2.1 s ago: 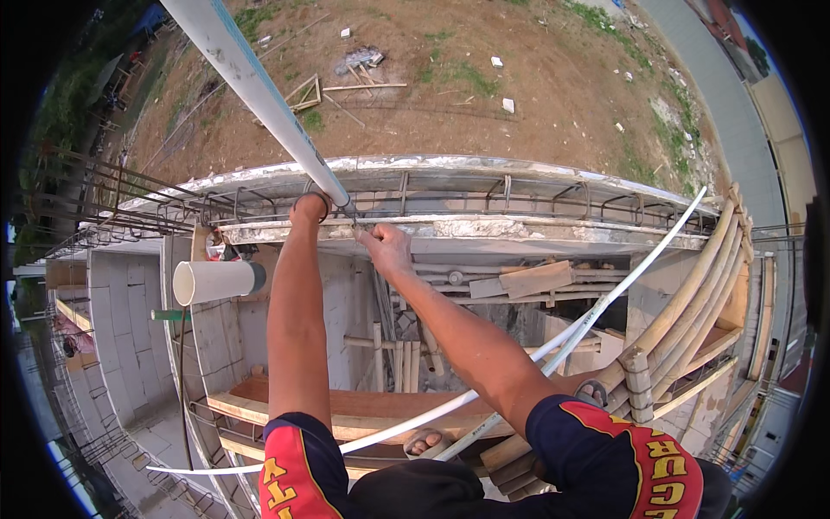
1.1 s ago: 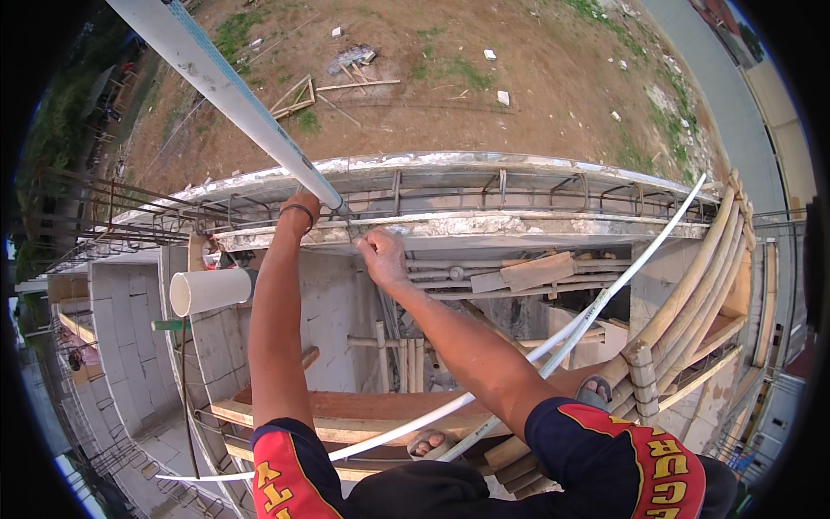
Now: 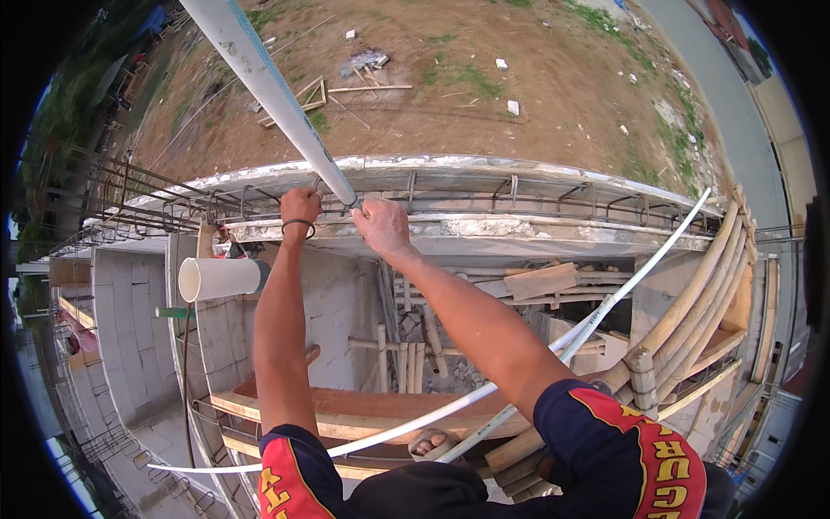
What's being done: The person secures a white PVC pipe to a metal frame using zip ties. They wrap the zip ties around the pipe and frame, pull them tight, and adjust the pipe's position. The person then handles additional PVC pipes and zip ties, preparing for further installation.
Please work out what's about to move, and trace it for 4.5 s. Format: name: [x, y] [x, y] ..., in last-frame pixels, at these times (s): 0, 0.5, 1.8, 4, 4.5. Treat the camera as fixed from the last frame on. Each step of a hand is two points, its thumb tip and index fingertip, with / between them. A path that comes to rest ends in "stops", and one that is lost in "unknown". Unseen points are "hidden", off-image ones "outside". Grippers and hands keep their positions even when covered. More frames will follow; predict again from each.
left hand: [320, 193]/[319, 196] [319, 192]/[317, 194] [326, 189]/[324, 189] [326, 191]/[327, 185] [340, 202]/[340, 207]
right hand: [352, 212]/[369, 217] [362, 197]/[375, 203] [359, 225]/[364, 224] [341, 212]/[356, 218] [348, 209]/[360, 213]

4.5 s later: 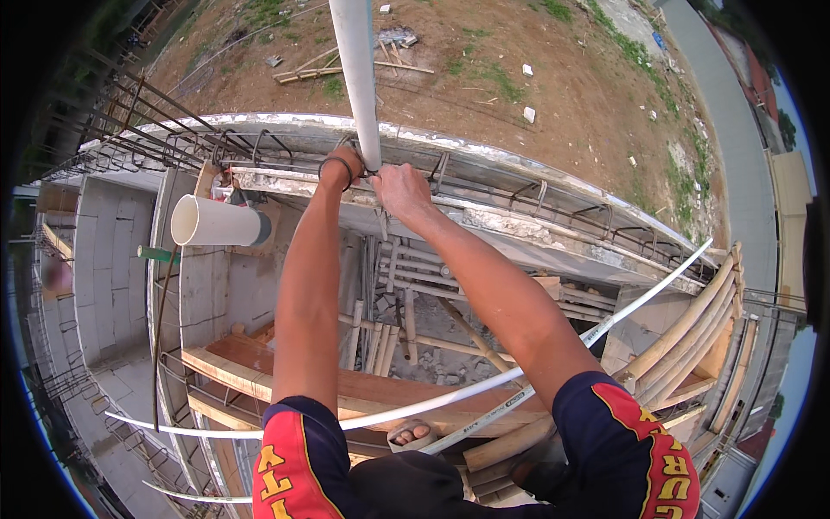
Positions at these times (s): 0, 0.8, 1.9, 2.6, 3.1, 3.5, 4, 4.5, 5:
thin metal tie wire: [368, 175] [372, 177] [374, 174] [365, 173] [369, 171] [367, 172] [357, 161] [356, 154] [363, 171]
left hand: [359, 167]/[358, 171] [348, 147]/[348, 142] [358, 156]/[359, 155] [354, 164]/[349, 162] [356, 154]/[351, 152] [353, 151]/[349, 150] [342, 143]/[343, 138] [345, 125]/[348, 127] [355, 152]/[354, 151]
right hand: [373, 175]/[383, 182] [387, 196]/[386, 185] [391, 188]/[389, 177] [386, 185]/[371, 178] [373, 187]/[371, 179] [368, 183]/[369, 177] [362, 181]/[369, 177] [369, 187]/[366, 179] [373, 189]/[359, 182]

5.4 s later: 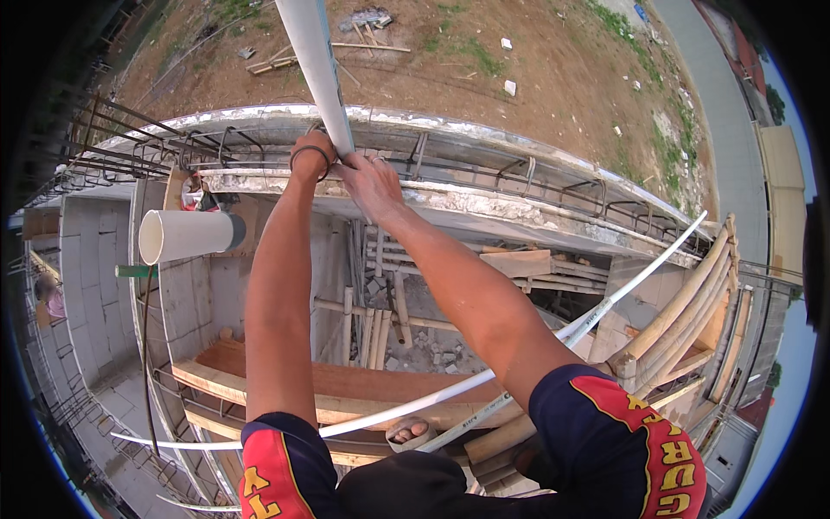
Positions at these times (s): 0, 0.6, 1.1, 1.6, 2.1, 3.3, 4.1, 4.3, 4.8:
thin metal tie wire: [336, 160] [338, 162] [347, 169] [344, 166] [345, 160] [343, 163] [340, 167] [352, 166] [354, 178]
left hand: [329, 152]/[325, 150] [329, 145]/[328, 143] [333, 162]/[334, 161] [327, 155]/[333, 161] [329, 140]/[332, 148] [328, 152]/[321, 154] [332, 159]/[335, 163] [345, 170]/[347, 170] [351, 178]/[353, 171]
right hand: [347, 179]/[335, 169] [347, 180]/[337, 172] [353, 185]/[355, 170] [354, 177]/[353, 173] [355, 165]/[359, 166] [344, 164]/[363, 164] [350, 163]/[359, 166] [364, 155]/[364, 159] [359, 200]/[359, 195]

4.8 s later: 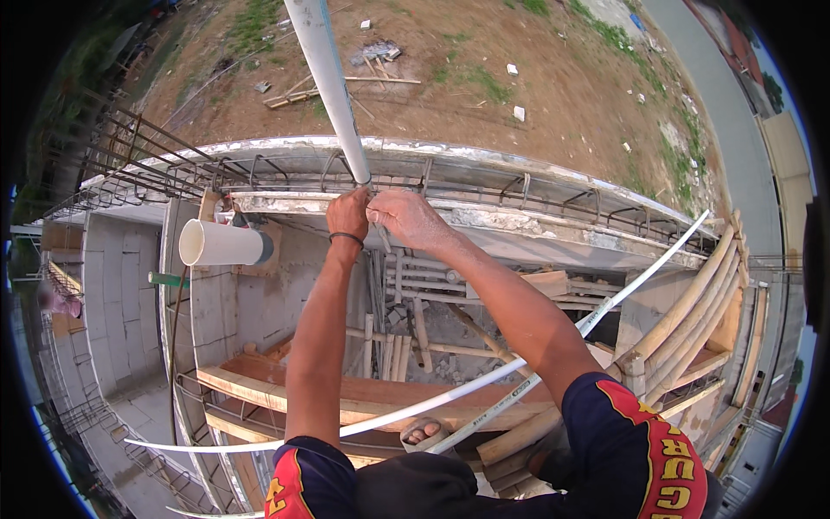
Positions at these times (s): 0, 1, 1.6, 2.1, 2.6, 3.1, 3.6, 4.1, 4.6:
thin metal tie wire: [368, 199] [371, 238] [359, 228] [358, 206] [372, 191] [375, 190] [374, 190] [375, 194] [367, 189]
left hand: [366, 200]/[367, 194] [382, 272]/[394, 277] [362, 261]/[369, 261] [341, 220]/[348, 219] [350, 194]/[352, 198] [358, 189]/[357, 190] [363, 199]/[361, 199] [380, 205]/[380, 209] [344, 176]/[347, 179]
right hand: [372, 215]/[372, 212] [466, 267]/[465, 240] [452, 198]/[456, 178] [406, 190]/[405, 185] [390, 189]/[384, 193] [383, 192]/[377, 195] [382, 190]/[387, 193] [379, 180]/[375, 183] [381, 188]/[366, 177]

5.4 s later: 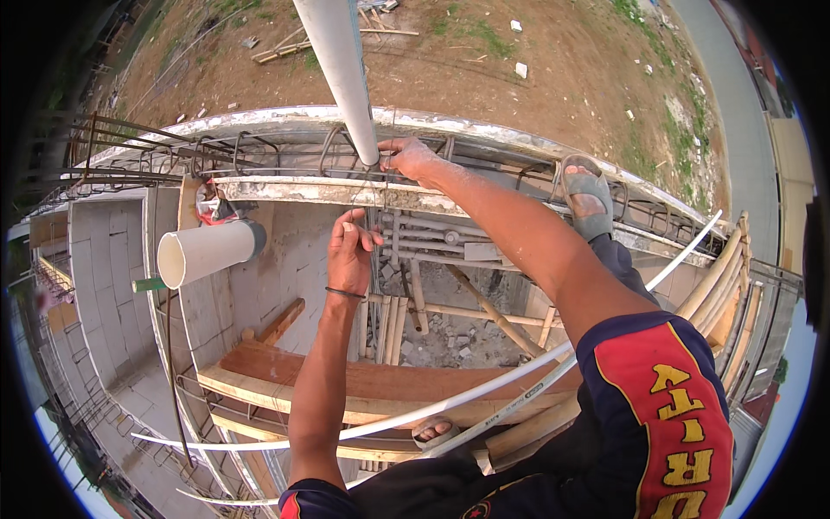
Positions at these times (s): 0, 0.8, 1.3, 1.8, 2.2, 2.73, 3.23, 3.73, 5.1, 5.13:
left hand: [351, 221]/[362, 214] [343, 205]/[346, 194] [357, 184]/[356, 187] [344, 184]/[344, 188] [348, 154]/[346, 154] [351, 152]/[348, 152] [355, 151]/[349, 154] [343, 149]/[342, 153] [307, 136]/[306, 142] [301, 136]/[302, 141]
right hand: [384, 165]/[372, 155] [381, 168]/[380, 173] [383, 159]/[381, 164] [392, 160]/[376, 155] [383, 159]/[372, 156] [396, 169]/[387, 165] [373, 224]/[374, 213] [368, 200]/[387, 194] [392, 184]/[394, 178] [393, 183]/[394, 177]

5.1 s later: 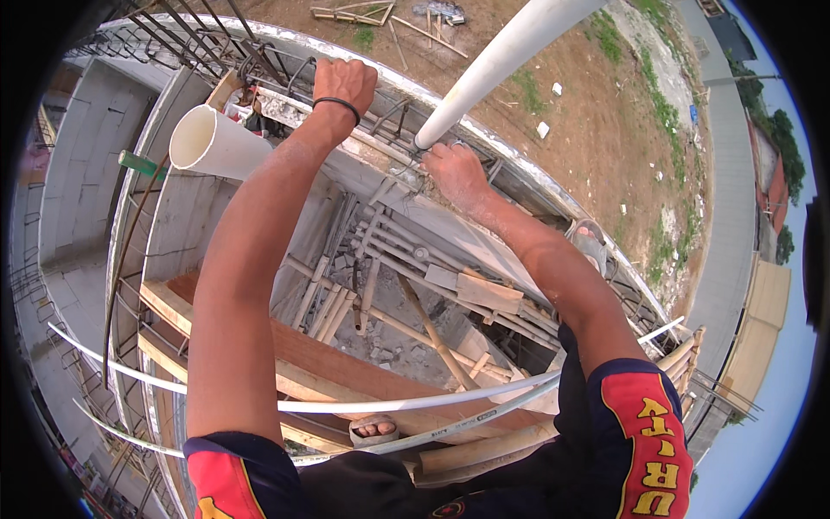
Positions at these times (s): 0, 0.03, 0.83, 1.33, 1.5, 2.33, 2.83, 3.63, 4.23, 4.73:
left hand: [375, 91]/[369, 96] [370, 88]/[366, 94] [407, 113]/[400, 115] [356, 73]/[339, 77] [340, 72]/[330, 78] [399, 101]/[376, 96] [392, 91]/[372, 87] [397, 120]/[404, 109] [390, 130]/[400, 117] [364, 107]/[369, 106]
right hand: [428, 172]/[432, 167] [429, 172]/[432, 167] [420, 157]/[424, 164] [424, 164]/[437, 164] [424, 163]/[436, 158] [419, 159]/[422, 157] [413, 162]/[426, 160] [417, 157]/[417, 154] [421, 153]/[423, 155] [416, 132]/[412, 134]

